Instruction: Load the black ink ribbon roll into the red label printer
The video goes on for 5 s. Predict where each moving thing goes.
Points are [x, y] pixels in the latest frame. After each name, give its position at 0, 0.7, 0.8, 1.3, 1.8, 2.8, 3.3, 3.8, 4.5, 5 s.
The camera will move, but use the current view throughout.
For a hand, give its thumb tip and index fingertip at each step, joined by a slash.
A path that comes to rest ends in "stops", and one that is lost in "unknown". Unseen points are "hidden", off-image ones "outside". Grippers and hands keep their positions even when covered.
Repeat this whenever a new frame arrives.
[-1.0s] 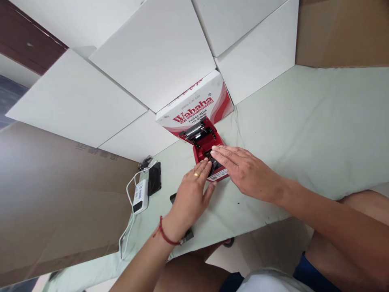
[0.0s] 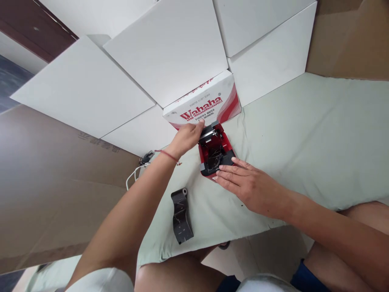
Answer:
black ink ribbon roll: [215, 161] [216, 166] [216, 165] [217, 167] [219, 166] [217, 165] [218, 158] [220, 156] [205, 199] [211, 202]
red label printer's hinged lid: [210, 132] [214, 143] [214, 142] [214, 144] [214, 145] [205, 130] stops
left hand: [206, 119]/[204, 137] [211, 145]/[212, 153] [211, 147]/[213, 152] [208, 146]/[214, 145] [217, 153]/[219, 156] [206, 169]/[192, 144] [200, 160]/[193, 148] [218, 155]/[218, 152] [204, 196]/[205, 187] [185, 195]/[184, 189]
right hand: [235, 184]/[214, 180] [232, 178]/[217, 173] [231, 179]/[218, 173] [236, 178]/[220, 174] [231, 178]/[220, 175] [234, 178]/[221, 175] [233, 179]/[220, 174] [235, 177]/[224, 178] [238, 171]/[227, 173] [238, 171]/[226, 173]

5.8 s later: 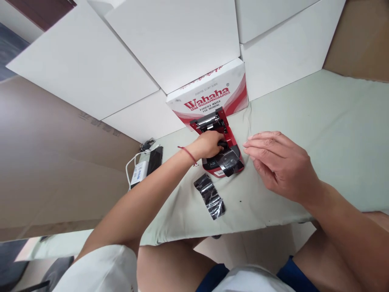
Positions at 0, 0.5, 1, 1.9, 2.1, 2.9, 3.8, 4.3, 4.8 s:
black ink ribbon roll: [226, 155] [227, 158] [217, 162] [211, 165] [213, 162] [204, 158] [197, 156] [208, 154] [168, 198]
red label printer's hinged lid: [209, 122] [209, 122] [209, 122] [216, 139] [213, 136] [204, 123] stops
left hand: [221, 148]/[224, 144] [222, 149]/[223, 148] [217, 146]/[225, 144] [214, 141]/[215, 152] unknown
right hand: [254, 157]/[239, 157] [253, 156]/[241, 155] [239, 172]/[222, 165] [239, 173]/[220, 170] [239, 172]/[221, 170] [239, 174]/[220, 173] [237, 176]/[219, 174] [238, 174]/[218, 169] [244, 164]/[226, 164]

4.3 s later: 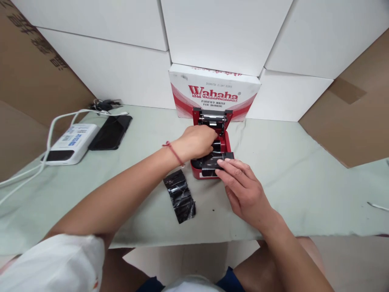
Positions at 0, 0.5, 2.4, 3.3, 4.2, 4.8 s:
black ink ribbon roll: [179, 195] [179, 195] [216, 160] [207, 164] [207, 165] [209, 151]
black ink ribbon roll: [213, 154] [136, 189] [149, 205] stops
red label printer's hinged lid: [212, 119] [212, 119] [212, 119] [215, 128] [212, 139] [209, 138]
left hand: [210, 146]/[211, 143] [136, 165]/[143, 162] [205, 163]/[217, 158] [217, 117]/[206, 135] [208, 145]/[210, 148] [188, 137]/[200, 145]
right hand: [230, 184]/[214, 173] [242, 177]/[229, 171] [225, 176]/[226, 149] [223, 188]/[205, 175] [225, 187]/[208, 174] [225, 164]/[221, 145]

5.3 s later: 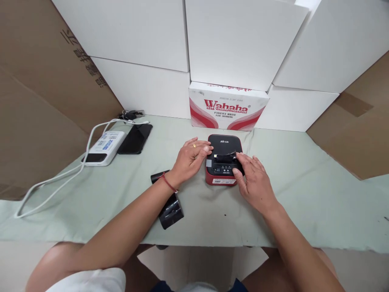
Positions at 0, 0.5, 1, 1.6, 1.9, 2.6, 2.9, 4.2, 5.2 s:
black ink ribbon roll: [224, 158] [223, 165] [223, 172] [222, 164] [223, 164] [225, 151] [202, 168] [196, 190] [196, 190]
black ink ribbon roll: [169, 204] [169, 204] [169, 204] [169, 204] [169, 204] [169, 204] [169, 204] [223, 170] [227, 169]
red label printer's hinged lid: [225, 145] [225, 145] [225, 145] [225, 145] [225, 145] [225, 145] [225, 145] [225, 145] [232, 130]
left hand: [209, 148]/[214, 156] [210, 159]/[203, 129] [210, 161]/[203, 133] [209, 161]/[208, 139] [213, 148]/[221, 151] [225, 152]/[221, 150] [194, 157]/[190, 153] [221, 153]/[220, 147] [234, 130]/[231, 135]
right hand: [235, 170]/[234, 154] [229, 178]/[227, 158] [231, 185]/[225, 169] [233, 180]/[225, 166] [245, 181]/[241, 168] [267, 179]/[256, 173] [270, 177]/[259, 173] [272, 177]/[261, 172] [239, 188]/[224, 176]

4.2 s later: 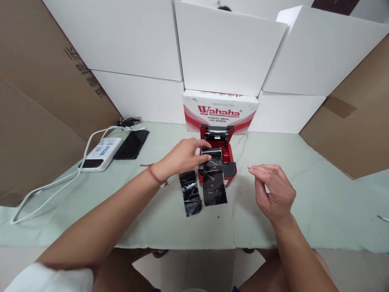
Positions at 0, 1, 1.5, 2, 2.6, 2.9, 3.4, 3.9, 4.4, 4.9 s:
black ink ribbon roll: [213, 172] [217, 171] [217, 174] [216, 177] [215, 175] [215, 175] [215, 171] [218, 164] [243, 194] [190, 222]
red label printer's hinged lid: [217, 134] [221, 134] [222, 146] [217, 152] [209, 133] stops
left hand: [212, 156]/[212, 151] [222, 134]/[221, 139] [224, 141]/[211, 152] [217, 159]/[216, 160] [205, 165]/[196, 134] [202, 166]/[201, 134] [193, 154]/[199, 141] [196, 161]/[199, 161] [187, 155]/[193, 154] [189, 155]/[193, 153]
right hand: [259, 177]/[247, 172] [229, 190]/[215, 178] [231, 190]/[216, 179] [232, 187]/[217, 174] [230, 188]/[217, 173] [230, 187]/[216, 173] [238, 166]/[232, 159] [221, 162]/[217, 159] [259, 183]/[258, 178] [190, 185]/[187, 181]

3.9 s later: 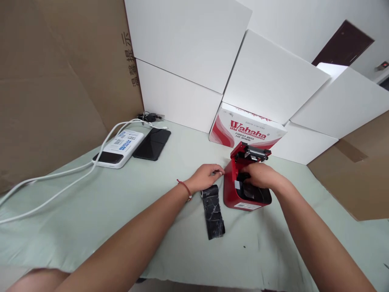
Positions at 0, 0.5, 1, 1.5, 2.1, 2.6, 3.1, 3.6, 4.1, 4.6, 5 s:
black ink ribbon roll: [213, 211] [213, 211] [213, 211] [207, 202] [250, 182] [249, 179] [251, 189] [252, 186] [249, 182] [246, 191] [246, 188]
black ink ribbon roll: [249, 185] [287, 226] [264, 264] stops
red label printer's hinged lid: [252, 153] [252, 153] [252, 153] [252, 153] [252, 153] [252, 153] [247, 150] [247, 167] [250, 152] stops
left hand: [224, 177]/[225, 176] [214, 168]/[220, 168] [217, 168]/[220, 166] [217, 170]/[220, 168] [216, 168]/[221, 167] [248, 206]/[258, 199] [252, 207]/[259, 208] [227, 181]/[246, 171] [234, 175]/[232, 151] [235, 178]/[229, 151] [234, 179]/[230, 153]
right hand: [247, 181]/[240, 177] [297, 215]/[289, 208] [225, 204]/[216, 198] [213, 193]/[210, 186] [258, 177]/[256, 177] [252, 179]/[245, 179] [249, 148]/[248, 145] [265, 183]/[247, 174] [262, 186]/[247, 175] [262, 212]/[245, 197] [262, 188]/[250, 181]

